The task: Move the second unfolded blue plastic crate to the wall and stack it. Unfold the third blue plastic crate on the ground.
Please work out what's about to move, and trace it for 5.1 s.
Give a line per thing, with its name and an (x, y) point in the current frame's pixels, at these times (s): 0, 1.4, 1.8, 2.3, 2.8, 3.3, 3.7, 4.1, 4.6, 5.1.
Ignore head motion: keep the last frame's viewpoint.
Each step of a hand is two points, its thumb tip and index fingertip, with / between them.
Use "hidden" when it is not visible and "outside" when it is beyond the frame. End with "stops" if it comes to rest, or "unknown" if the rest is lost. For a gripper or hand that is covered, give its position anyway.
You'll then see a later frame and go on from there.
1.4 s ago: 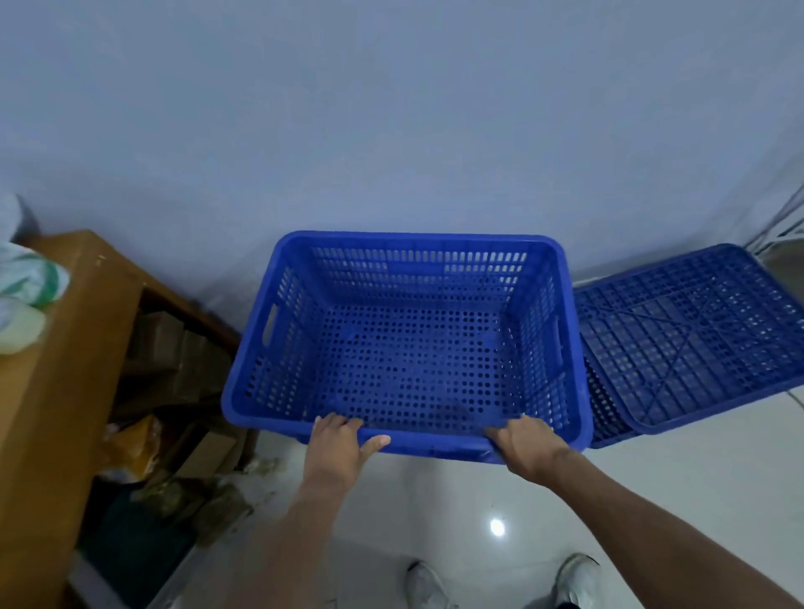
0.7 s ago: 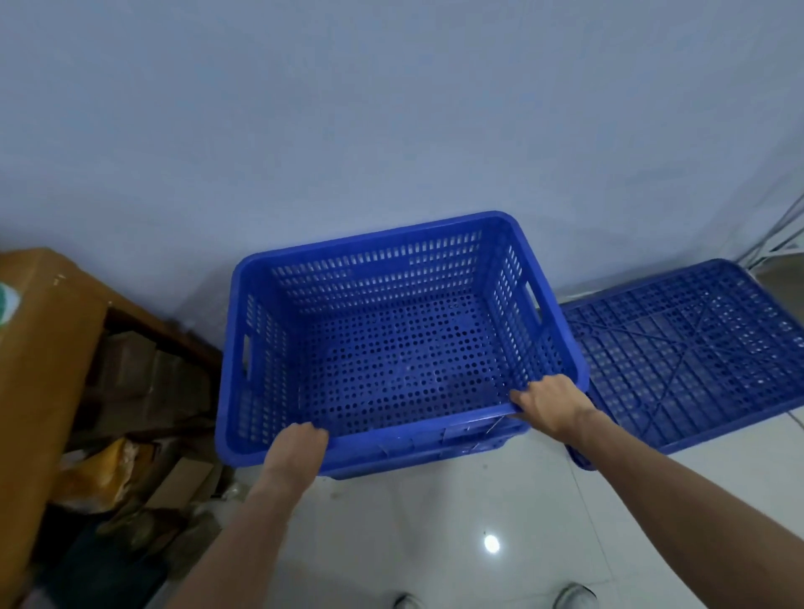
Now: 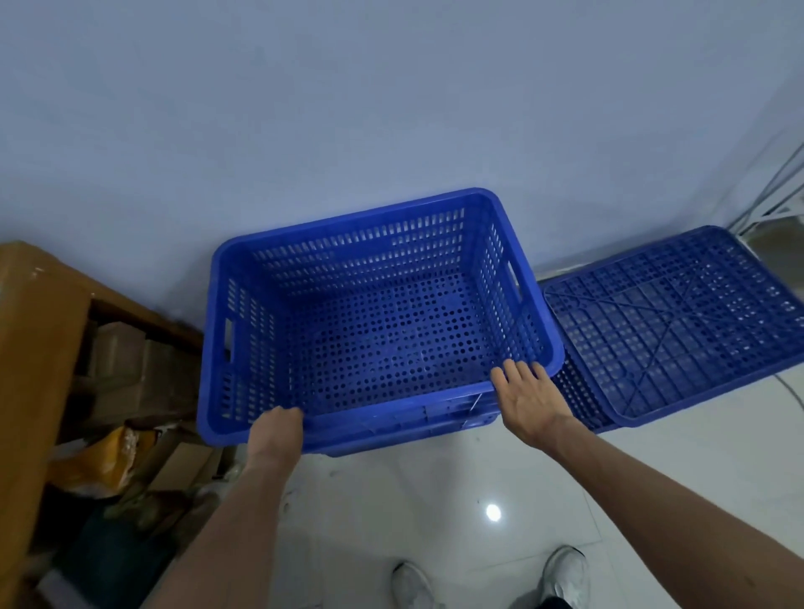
blue perforated plastic crate: (377, 326) (504, 344) stops
blue perforated plastic crate: (666, 326) (666, 326) (666, 326) (666, 326) (666, 326) (663, 322) (684, 340) (753, 435) outside outside
left hand: (290, 423)/(295, 424) (680, 437)/(624, 434) outside/(802, 431) outside/(753, 320) (658, 296)/(645, 290) (617, 282)/(610, 267) (644, 291)/(629, 282) (687, 358)/(679, 354) (769, 469)/(754, 459) outside/(780, 486)
right hand: (520, 404)/(510, 391) outside outside outside (724, 382)/(737, 399) (723, 386)/(726, 399) (767, 410)/(747, 435) outside outside outside

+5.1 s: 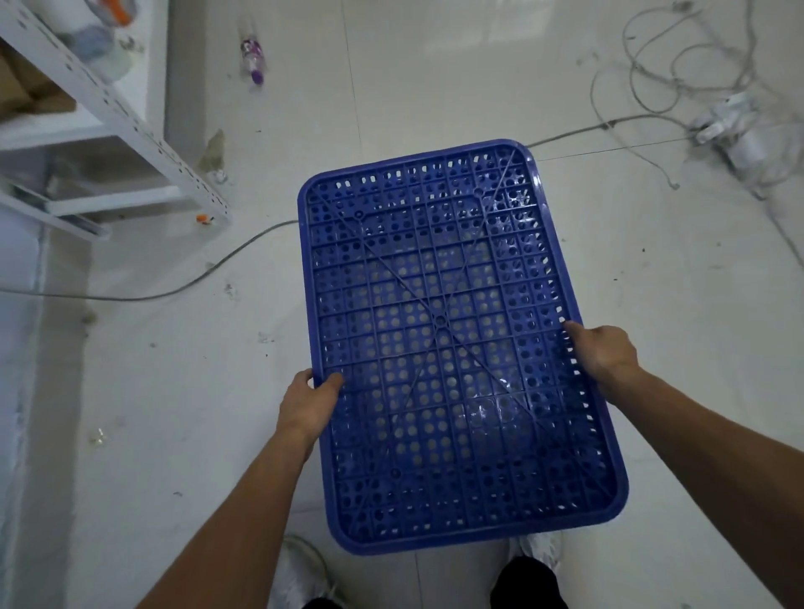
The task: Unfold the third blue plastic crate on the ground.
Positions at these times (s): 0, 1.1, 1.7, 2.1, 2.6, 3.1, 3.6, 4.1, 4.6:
blue perforated plastic crate: (450, 345) (291, 368) (320, 368) (397, 390) (442, 366) (364, 358) (320, 393) (304, 390) (300, 387)
left hand: (341, 371)/(317, 367) (244, 431)/(195, 385) (174, 411)/(155, 411) (262, 437)/(252, 442) (329, 415)/(314, 407) (273, 410)/(279, 399) (185, 441)/(178, 453) (155, 453)/(159, 460) (150, 435)/(143, 424)
right hand: (569, 318)/(573, 349) (301, 355)/(325, 326) (402, 365)/(418, 397) (471, 370)/(498, 423) (533, 353)/(559, 412) (402, 369)/(448, 409) (268, 473)/(288, 496) (346, 398)/(362, 406) (382, 340)/(403, 335)

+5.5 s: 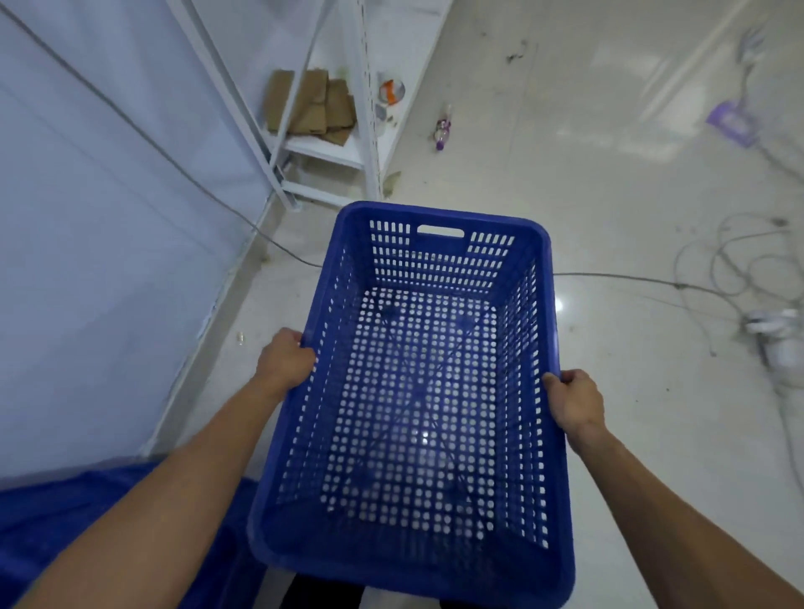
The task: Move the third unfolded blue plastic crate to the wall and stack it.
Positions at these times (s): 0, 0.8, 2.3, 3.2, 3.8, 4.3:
blue perforated plastic crate: (421, 396) outside outside hidden hidden hidden
left hand: (315, 346)/(305, 342) outside unknown
right hand: (548, 372)/(552, 381) (607, 346)/(635, 344) outside unknown

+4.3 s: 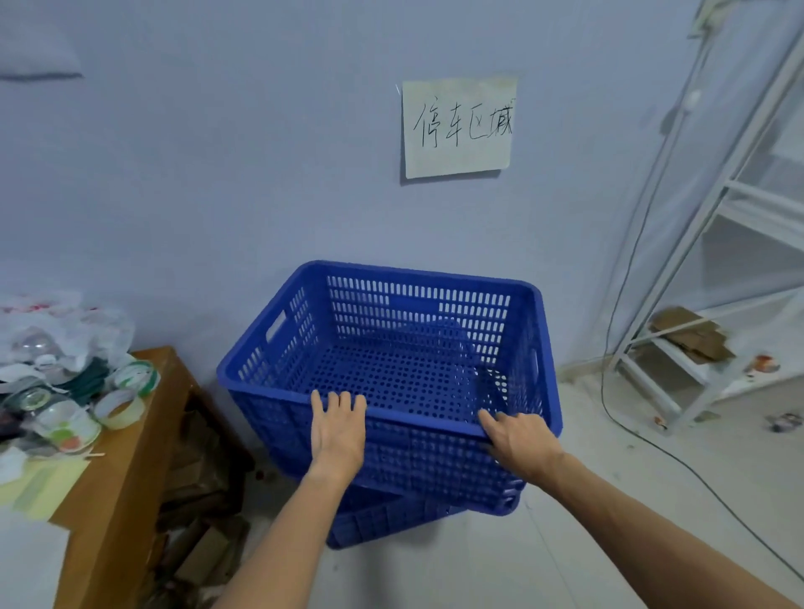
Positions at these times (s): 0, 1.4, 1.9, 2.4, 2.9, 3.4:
blue perforated plastic crate: (396, 377) (397, 321) (395, 324) (393, 325) (399, 324) (404, 315)
left hand: (350, 451)/(352, 395) (330, 390)/(335, 387) (326, 399)/(333, 391) (328, 407)/(333, 386) (345, 408)/(330, 378) (359, 373)/(329, 380)
right hand: (479, 439)/(481, 414) (492, 354)/(490, 343) (498, 363)/(497, 353) (494, 356)/(496, 345) (481, 359)/(494, 349) (473, 350)/(492, 351)

